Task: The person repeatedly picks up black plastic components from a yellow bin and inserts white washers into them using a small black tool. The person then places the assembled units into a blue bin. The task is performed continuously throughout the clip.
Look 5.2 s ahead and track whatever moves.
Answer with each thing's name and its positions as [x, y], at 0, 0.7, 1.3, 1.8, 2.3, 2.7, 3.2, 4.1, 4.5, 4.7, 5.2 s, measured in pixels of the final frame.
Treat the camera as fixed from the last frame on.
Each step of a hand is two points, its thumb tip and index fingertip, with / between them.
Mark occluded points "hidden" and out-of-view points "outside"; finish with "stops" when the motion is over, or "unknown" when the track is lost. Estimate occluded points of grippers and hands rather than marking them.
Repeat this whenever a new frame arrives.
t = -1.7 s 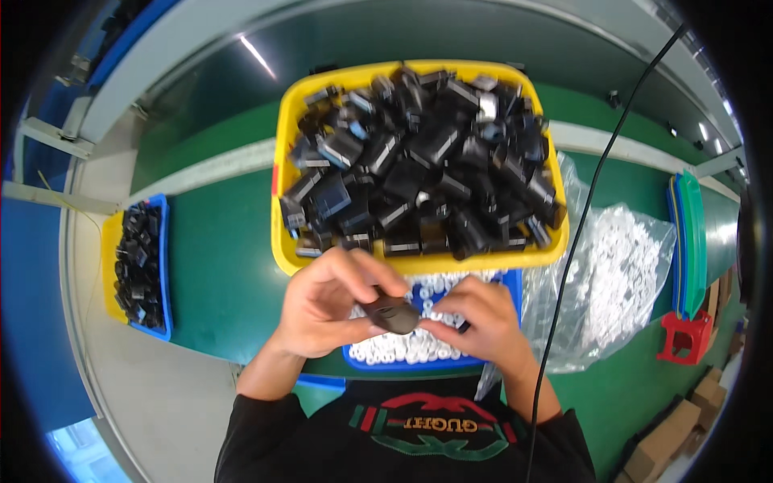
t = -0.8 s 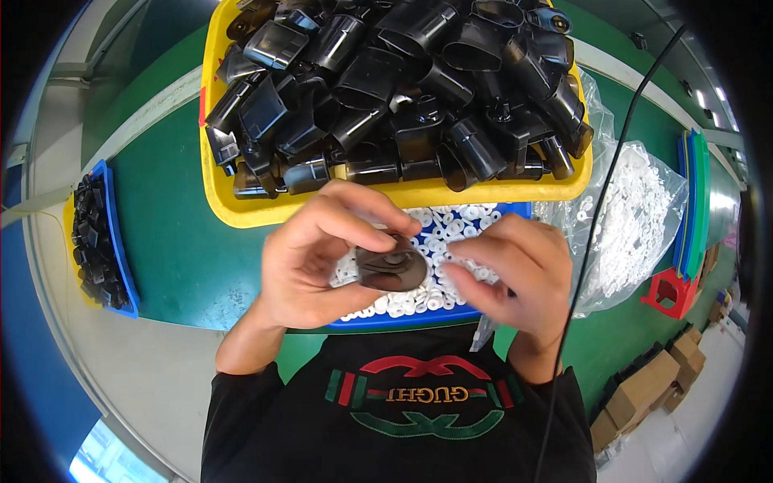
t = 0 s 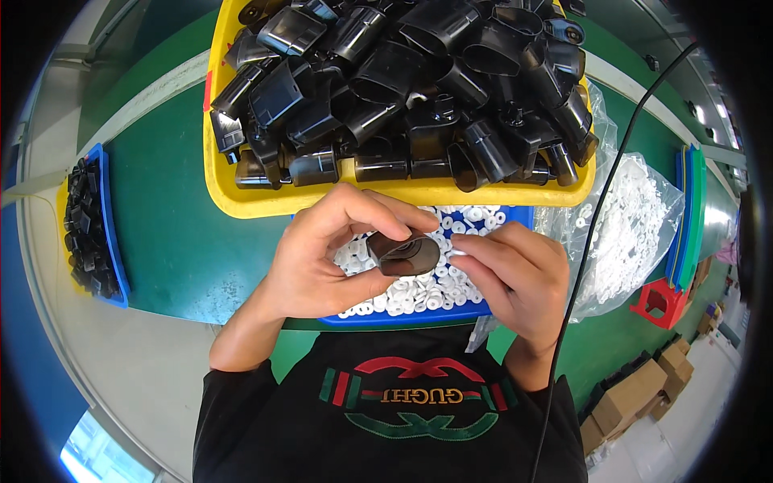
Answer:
black plastic housing: [403, 252] [410, 279] [389, 274] [394, 280] [392, 288] [378, 281] [386, 289] [380, 282] [312, 280] [168, 234] [206, 16]
thin black rod tool: [503, 308] [494, 323] [495, 286] [416, 281] [410, 288] [409, 290] [407, 292] [407, 295] [458, 250] [469, 240] [490, 220]
left hand: [395, 278]/[394, 233] [412, 307]/[404, 227] [411, 288]/[410, 265] [411, 292]/[411, 259] [412, 301]/[415, 268] [413, 300]/[405, 264] [407, 300]/[407, 272] [402, 292]/[391, 266] [369, 293]/[342, 257] [143, 294]/[215, 177] [223, 14]/[210, 6]
right hand: [457, 265]/[464, 247] [427, 303]/[435, 248] [522, 394]/[547, 390] [466, 342]/[484, 366] [454, 341]/[465, 371] [406, 336]/[449, 344] [438, 384]/[477, 379] [508, 343]/[516, 363] [491, 290]/[491, 293] [447, 276]/[448, 277] [408, 249]/[402, 228]

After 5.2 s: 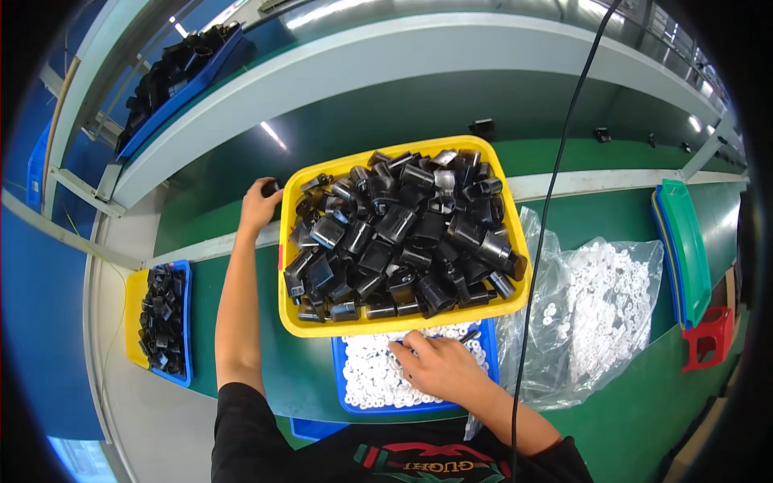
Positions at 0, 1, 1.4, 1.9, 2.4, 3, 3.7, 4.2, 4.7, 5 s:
black plastic housing: [269, 188] [448, 132] stops
black plastic housing: [314, 185] [300, 198] [318, 316] [405, 387] [404, 390] [413, 385] [395, 386] [399, 386] [391, 380] [379, 377]
thin black rod tool: [469, 337] hidden hidden [463, 333] [455, 337] [456, 329] [391, 365] [383, 364] [424, 359] [450, 355]
small white washer: hidden hidden hidden [421, 385] [413, 378] [403, 370] hidden hidden hidden hidden
left hand: [282, 190]/[271, 179] [305, 204]/[295, 188] [334, 323]/[325, 289] [419, 401]/[408, 356] [420, 393]/[403, 358] [416, 388]/[413, 353] [409, 389]/[397, 369] [412, 392]/[399, 367] [409, 384]/[394, 359] [392, 384]/[380, 363]
right hand: [411, 363]/[404, 349] [414, 370]/[418, 365] [422, 369]/[428, 365] [422, 387]/[423, 376] [409, 396]/[405, 378] [423, 373]/[421, 361] [425, 408]/[450, 407] [397, 403]/[412, 397] [394, 394]/[405, 398] [462, 412]/[480, 413]

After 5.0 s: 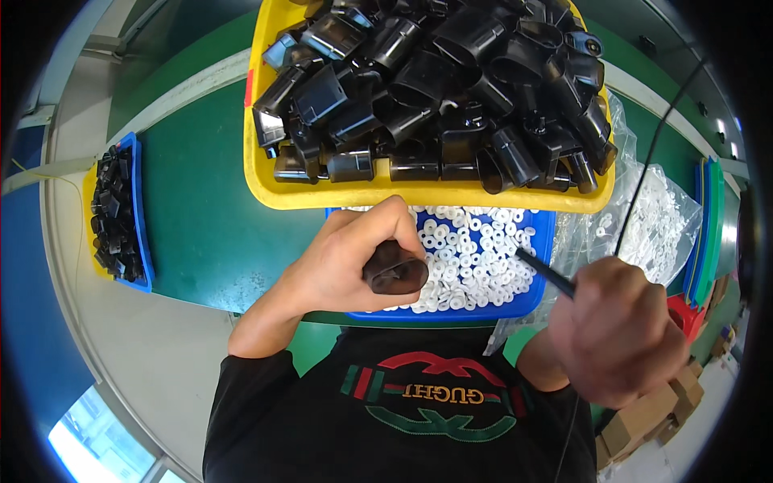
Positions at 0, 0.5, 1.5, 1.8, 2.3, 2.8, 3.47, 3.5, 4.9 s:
black plastic housing: [395, 270] [114, 102] outside outside outside hidden hidden hidden hidden
black plastic housing: hidden outside outside outside [251, 37] [421, 261] [440, 283] [440, 283] [441, 276]
thin black rod tool: [548, 274] [545, 240] [542, 234] [539, 232] [540, 234] [537, 234] [529, 232] [527, 231] [531, 225]
left hand: [418, 285]/[406, 256] [111, 123]/[167, 95] outside [300, 6]/outside [254, 68]/[268, 15] [415, 286]/[428, 231] [450, 290]/[445, 253] [452, 290]/[446, 253] [443, 292]/[453, 230]
right hand: [566, 379]/[579, 377] [462, 242]/[461, 223] [453, 227]/[460, 230] [449, 232]/[453, 234] [446, 244]/[446, 235] [467, 253]/[475, 247] [446, 304]/[443, 297] [445, 307]/[443, 296] [446, 285]/[458, 247]

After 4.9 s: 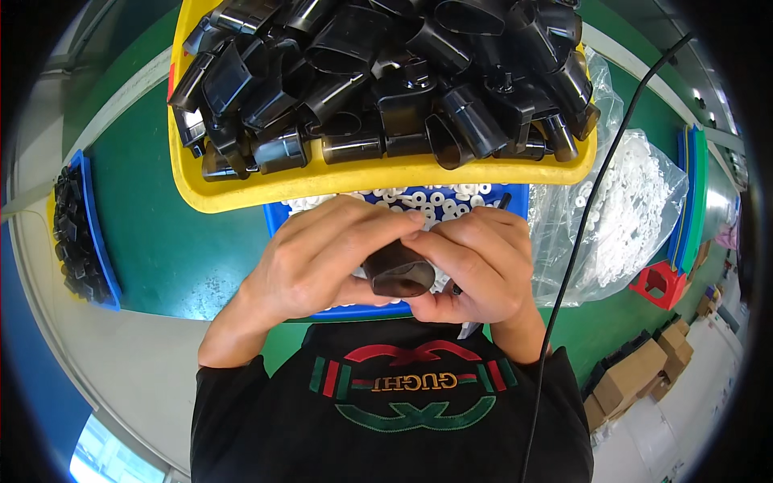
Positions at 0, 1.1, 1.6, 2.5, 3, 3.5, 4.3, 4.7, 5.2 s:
black plastic housing: [399, 270] [377, 268] [377, 276] [413, 305] [393, 278] [373, 271] [364, 279] [347, 265] [217, 321]
thin black rod tool: [504, 203] hidden [492, 233] [487, 352] [467, 331] [484, 327] hidden hidden [503, 212]
left hand: [405, 285]/[408, 216] [390, 284]/[375, 236] [397, 312]/[375, 250] [376, 303]/[395, 198] [384, 300]/[410, 220] [377, 292]/[392, 257] [380, 299]/[385, 260] [364, 286]/[370, 246] [162, 412]/[248, 273]
right hand: [407, 278]/[415, 236] [421, 283]/[408, 261] [392, 309]/[388, 263] [416, 304]/[420, 262] [408, 296]/[400, 256] [548, 454]/[565, 431] [377, 375]/[427, 382] [367, 377]/[412, 383] [425, 257]/[426, 256]

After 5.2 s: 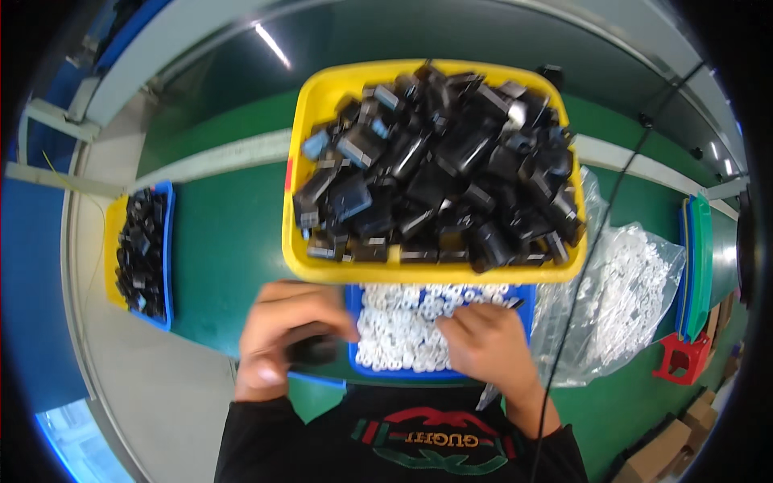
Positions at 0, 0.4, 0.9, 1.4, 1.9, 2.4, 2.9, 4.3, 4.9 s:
black plastic housing: [312, 347] [251, 113] [310, 61] [414, 49] [539, 64] stops
black plastic housing: hidden hidden hidden [462, 75] [442, 102] [378, 299] [423, 326] [432, 324] [433, 327]
thin black rod tool: [516, 304] [499, 300] [496, 301] [494, 316] [492, 336] [487, 362] [503, 377] [491, 360] [489, 359]
left hand: [274, 384]/[343, 320] [267, 103]/[253, 102] [332, 63]/[319, 56] [470, 87]/[478, 67] [427, 131]/[441, 88] [386, 328]/[368, 279] [412, 347]/[418, 307] [395, 347]/[431, 292] [397, 337]/[433, 297]
right hand: [457, 336]/[458, 334] [433, 323]/[434, 315] [429, 319]/[437, 318] [426, 318]/[429, 310] [426, 326]/[433, 317] [451, 338]/[450, 330] [441, 353]/[453, 332] [452, 344]/[452, 309] [447, 343]/[454, 312]

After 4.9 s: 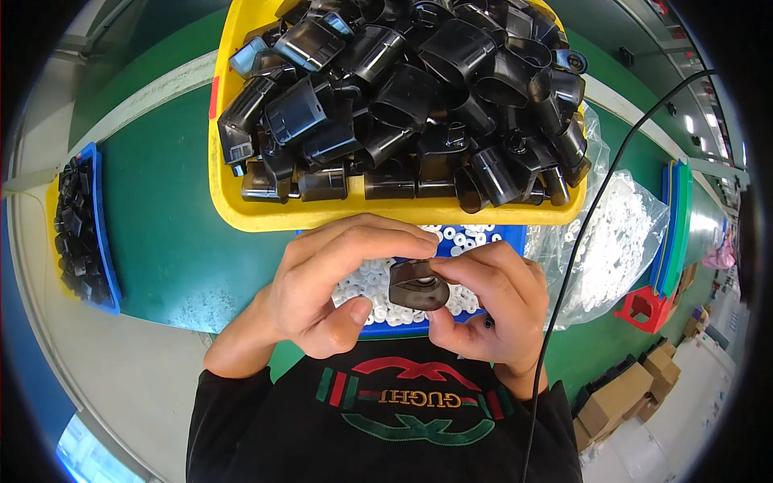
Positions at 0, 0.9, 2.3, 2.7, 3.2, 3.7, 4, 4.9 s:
black plastic housing: [418, 285] [402, 305] [381, 312] [372, 306] [281, 303] [179, 35] outside outside
thin black rod tool: [488, 322] [498, 343] hidden [410, 321] [462, 275] [478, 259] stops
left hand: [375, 307]/[416, 246] [416, 334]/[418, 274] [412, 311]/[404, 283] [390, 292]/[383, 273] [319, 324]/[287, 246] [203, 23]/[181, 33] outside [381, 3]/outside
right hand: [432, 301]/[443, 265] [638, 434]/[615, 418] [441, 362]/[456, 384] [481, 389]/[483, 404] [433, 276]/[436, 267] [390, 257]/[400, 239] [404, 252]/[411, 244] [391, 266]/[396, 256]

